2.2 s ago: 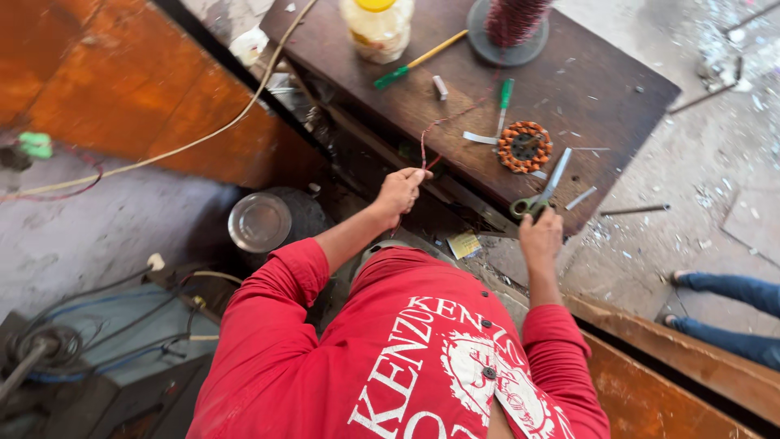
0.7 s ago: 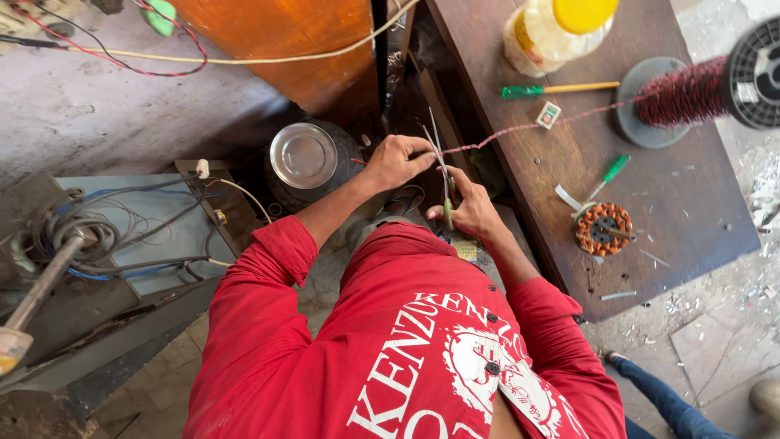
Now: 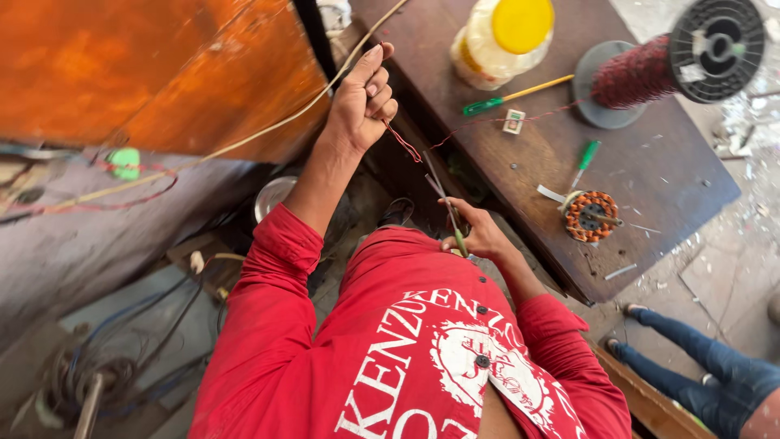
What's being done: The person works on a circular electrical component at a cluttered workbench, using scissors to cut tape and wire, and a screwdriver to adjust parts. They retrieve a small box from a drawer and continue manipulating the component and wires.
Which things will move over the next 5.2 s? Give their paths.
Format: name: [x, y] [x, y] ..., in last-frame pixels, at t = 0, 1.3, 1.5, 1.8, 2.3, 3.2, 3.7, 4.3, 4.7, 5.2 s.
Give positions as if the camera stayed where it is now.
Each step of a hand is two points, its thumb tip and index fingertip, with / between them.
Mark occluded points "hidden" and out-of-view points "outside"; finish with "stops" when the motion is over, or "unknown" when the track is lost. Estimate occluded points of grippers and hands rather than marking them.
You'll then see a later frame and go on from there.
green-handled scissors: [451, 212] [459, 201] [458, 201] [460, 198] [471, 180] [540, 163] stops
length of red wire: [402, 141] [418, 130] [418, 134] [426, 143] [487, 210] [509, 206] [553, 255] [585, 263] [613, 210] [658, 235]
left hand: [376, 53]/[388, 56] [387, 22]/[410, 21] [390, 27]/[413, 25] [404, 44]/[423, 48] [490, 246]/[504, 246] [513, 199]/[512, 201] [562, 242]/[559, 244] [589, 272]/[584, 274] [632, 214]/[603, 200] [688, 316]/[703, 287]
right hand: [439, 250]/[443, 202] [431, 234]/[459, 188] [429, 232]/[462, 187] [431, 229]/[467, 186] [462, 222]/[486, 184] [524, 210]/[519, 199] [580, 259]/[570, 255] outside outside outside

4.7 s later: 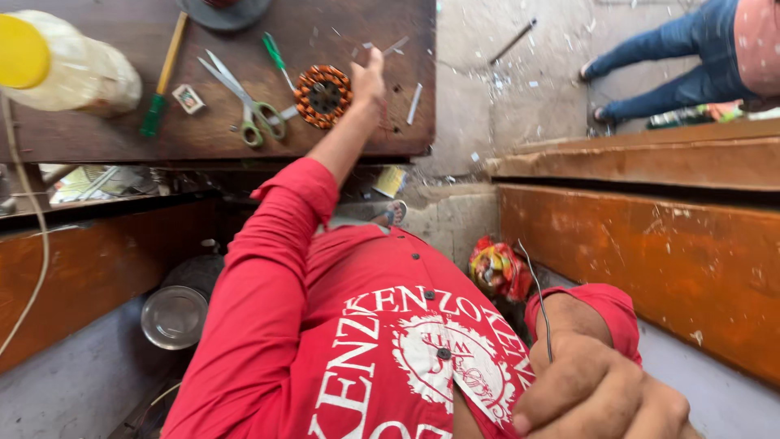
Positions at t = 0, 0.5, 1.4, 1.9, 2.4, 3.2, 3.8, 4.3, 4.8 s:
length of red wire: [369, 59] [338, 68] stops
length of black wire: [542, 305] [481, 281] [332, 148] [343, 133] [349, 130] stops
left hand: [376, 48]/[358, 59] [365, 128]/[357, 87] [327, 155]/[328, 151] [339, 140]/[340, 132] [337, 145]/[344, 131] stops
right hand: outside [537, 389]/[531, 386] [336, 146]/[344, 115] [344, 139]/[345, 122] [354, 130]/[355, 138] [343, 129]/[347, 132] [345, 134]/[347, 139] [352, 136]/[355, 138] [352, 135]/[355, 134]

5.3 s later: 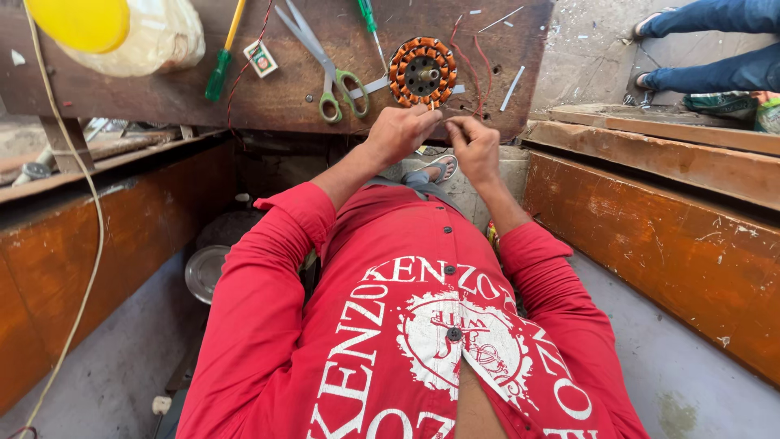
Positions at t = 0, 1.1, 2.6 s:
length of black wire: [448, 115] [442, 116] [433, 115]

